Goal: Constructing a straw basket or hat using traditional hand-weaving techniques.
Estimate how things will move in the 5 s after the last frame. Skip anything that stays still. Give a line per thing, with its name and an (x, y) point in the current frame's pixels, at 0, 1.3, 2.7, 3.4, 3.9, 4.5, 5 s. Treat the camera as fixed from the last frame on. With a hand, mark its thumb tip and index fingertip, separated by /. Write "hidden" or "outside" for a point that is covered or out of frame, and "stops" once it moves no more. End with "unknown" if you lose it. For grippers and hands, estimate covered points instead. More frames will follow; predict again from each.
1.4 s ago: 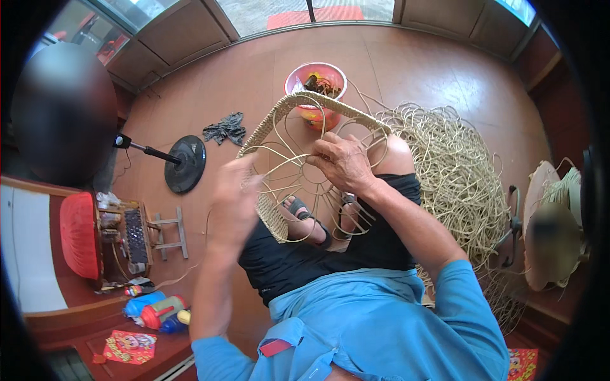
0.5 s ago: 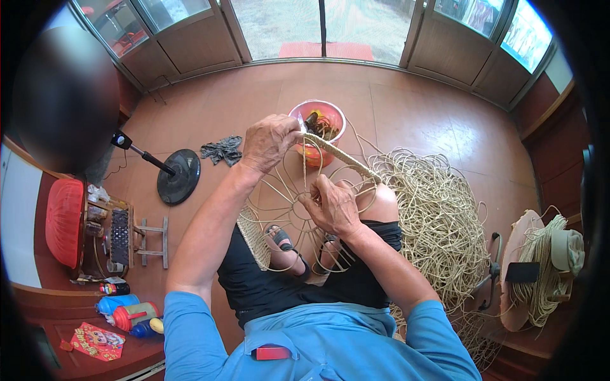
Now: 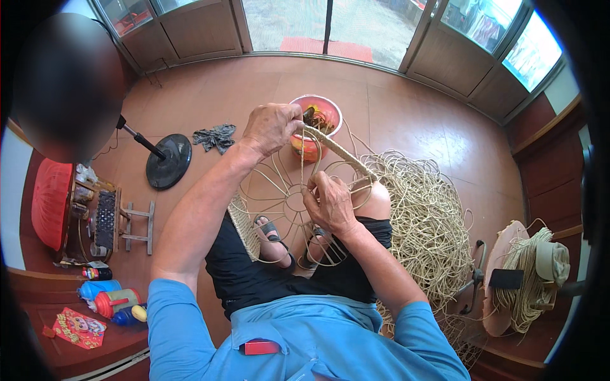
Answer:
working strand of straw cord: (302, 152) (302, 146) (283, 193) (292, 183) (291, 175) (294, 189) (292, 191)
left hand: (303, 123)/(297, 119) (302, 133)/(296, 128) (273, 190)/(271, 180) (282, 176)/(278, 172) (280, 156)/(277, 149) (278, 206)/(294, 182) (278, 204)/(288, 188)
right hand: (305, 191)/(313, 186) (327, 147)/(331, 139) (297, 198)/(310, 193) (302, 206)/(311, 193) (304, 206)/(304, 194) stops

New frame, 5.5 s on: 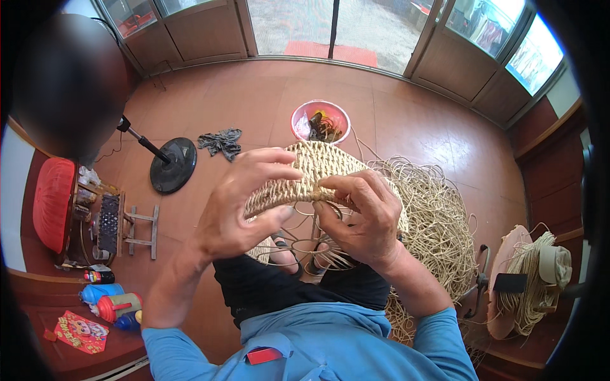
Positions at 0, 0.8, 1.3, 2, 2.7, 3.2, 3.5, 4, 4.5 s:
woven straw basket on wire frame: (319, 203) (312, 209) (316, 207) (315, 205) (320, 203) (318, 204) (314, 207) (308, 206) (302, 201)
working strand of straw cord: (313, 181) (307, 172) (306, 169) (302, 174) (303, 161) (300, 168) (299, 176) (296, 177) (301, 186)
left hand: (279, 214)/(291, 190) (303, 195)/(308, 173) (300, 192)/(308, 174) (303, 186)/(310, 176) (303, 168)/(301, 172) (303, 190)/(301, 185) (301, 203)/(300, 199) (298, 205)/(298, 201) (303, 205)/(303, 200)
right hand: (325, 202)/(327, 184) (322, 197)/(321, 181) (320, 193)/(321, 179) (312, 175)/(317, 163) (309, 149)/(316, 144) (311, 144)/(317, 139) (307, 139)/(312, 136) (305, 135)/(309, 134) (307, 133)/(309, 128)

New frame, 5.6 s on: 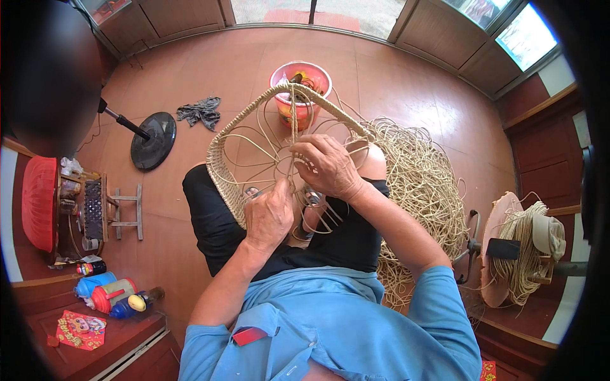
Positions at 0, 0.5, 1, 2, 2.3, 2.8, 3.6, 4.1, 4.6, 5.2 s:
working strand of straw cord: (291, 167) (286, 173) (246, 196) (293, 205) (294, 208) (284, 194) (118, 193) (281, 174) (295, 184) (265, 176)
left hand: (289, 191)/(285, 191) (285, 193)/(280, 194) (218, 215)/(226, 228) (284, 195)/(300, 194) (295, 171)/(292, 152) (295, 173)/(300, 186) unknown
right hand: (301, 159)/(297, 147) (296, 160)/(298, 151) (293, 158)/(300, 152) (293, 154)/(291, 146) (296, 155)/(293, 147) (296, 156)/(295, 148) (289, 149)/(294, 144) (291, 154)/(292, 149) (297, 157)/(292, 148) (290, 159)/(293, 152)

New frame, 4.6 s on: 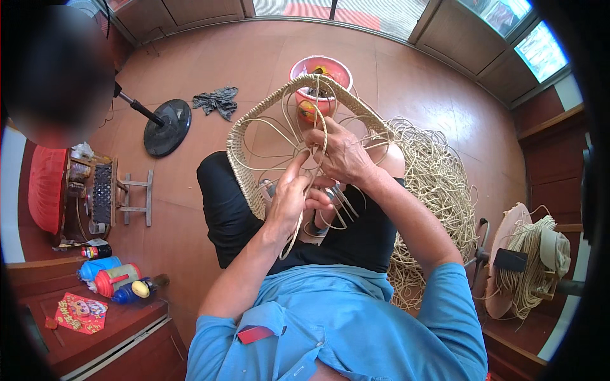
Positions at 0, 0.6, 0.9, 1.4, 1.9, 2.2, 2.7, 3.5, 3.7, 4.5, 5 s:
working strand of straw cord: (313, 178) (285, 168) (248, 150) (247, 132) (312, 174) (324, 175) (292, 170) (242, 104) (296, 136) (305, 104) (305, 105)
left hand: (306, 169)/(309, 154) (267, 170)/(274, 185) (195, 169)/(209, 192) (191, 179)/(212, 224) (308, 175)/(304, 157) (322, 163)/(323, 153) (272, 168)/(279, 180) (261, 140)/(265, 123) (295, 142)/(296, 132) (300, 74)/(294, 73) (300, 75)/(295, 75)
right hand: (317, 151)/(312, 142) (310, 153)/(313, 146) (309, 148)/(312, 140) (308, 146)/(310, 141) (316, 151)/(310, 142) (322, 151)/(312, 142) (310, 153)/(310, 145) (304, 151)/(311, 148) (305, 150)/(310, 148) (305, 151)/(315, 142) (310, 152)/(316, 147)

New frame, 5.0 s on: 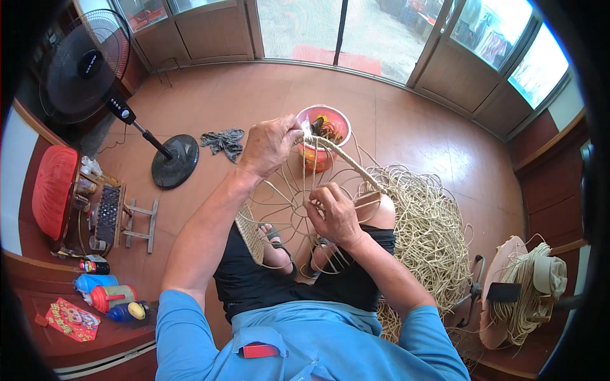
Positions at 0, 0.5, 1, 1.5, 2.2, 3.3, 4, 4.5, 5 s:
woven straw basket on wire frame: (308, 206) (307, 204) (307, 210) (302, 212) (304, 211) (313, 203) (320, 198) (322, 198) (316, 199)
working strand of straw cord: (304, 160) (302, 157) (295, 199) (311, 195) (335, 191) (313, 170) (312, 172) (311, 174) (320, 178)
left hand: (301, 132)/(297, 131) (299, 150)/(296, 145) (287, 202)/(284, 192) (302, 192)/(303, 191) (324, 185)/(321, 180) (310, 217)/(328, 196) (307, 218)/(319, 201) (305, 219)/(323, 201) (307, 188)/(316, 173)
right hand: (308, 203)/(313, 198) (309, 163)/(320, 147) (304, 215)/(320, 207) (319, 225)/(334, 209) (341, 220)/(347, 202) (335, 215)/(339, 206) (332, 212)/(336, 203) (333, 214)/(337, 204) (335, 217)/(338, 207)

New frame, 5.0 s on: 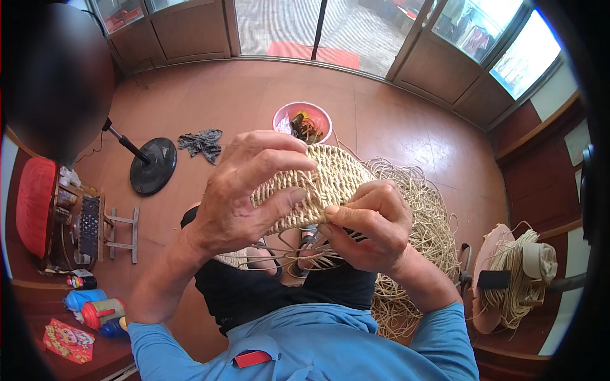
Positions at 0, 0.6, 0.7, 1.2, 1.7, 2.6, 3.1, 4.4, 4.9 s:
woven straw basket on wire frame: (305, 205) (302, 204) (302, 203) (306, 202) (288, 206) stops
working strand of straw cord: (310, 183) (314, 191) (313, 189) (304, 190) (278, 166) (265, 164) (265, 167) (273, 159) (282, 166)
left hand: (296, 194)/(305, 178) (300, 213)/(317, 204) (299, 212)/(318, 200) (292, 196)/(317, 160) (293, 234)/(294, 198) (290, 178)/(293, 163) (287, 180)/(287, 166) (279, 187)/(271, 183) (288, 183)/(280, 185)
right hand: (325, 221)/(330, 212) (325, 222)/(329, 211) (325, 221)/(329, 211) (321, 214)/(328, 205) (312, 188)/(314, 167) (289, 178)/(293, 164) (286, 182)/(287, 168) (283, 157)/(282, 146) (283, 144)/(285, 136)

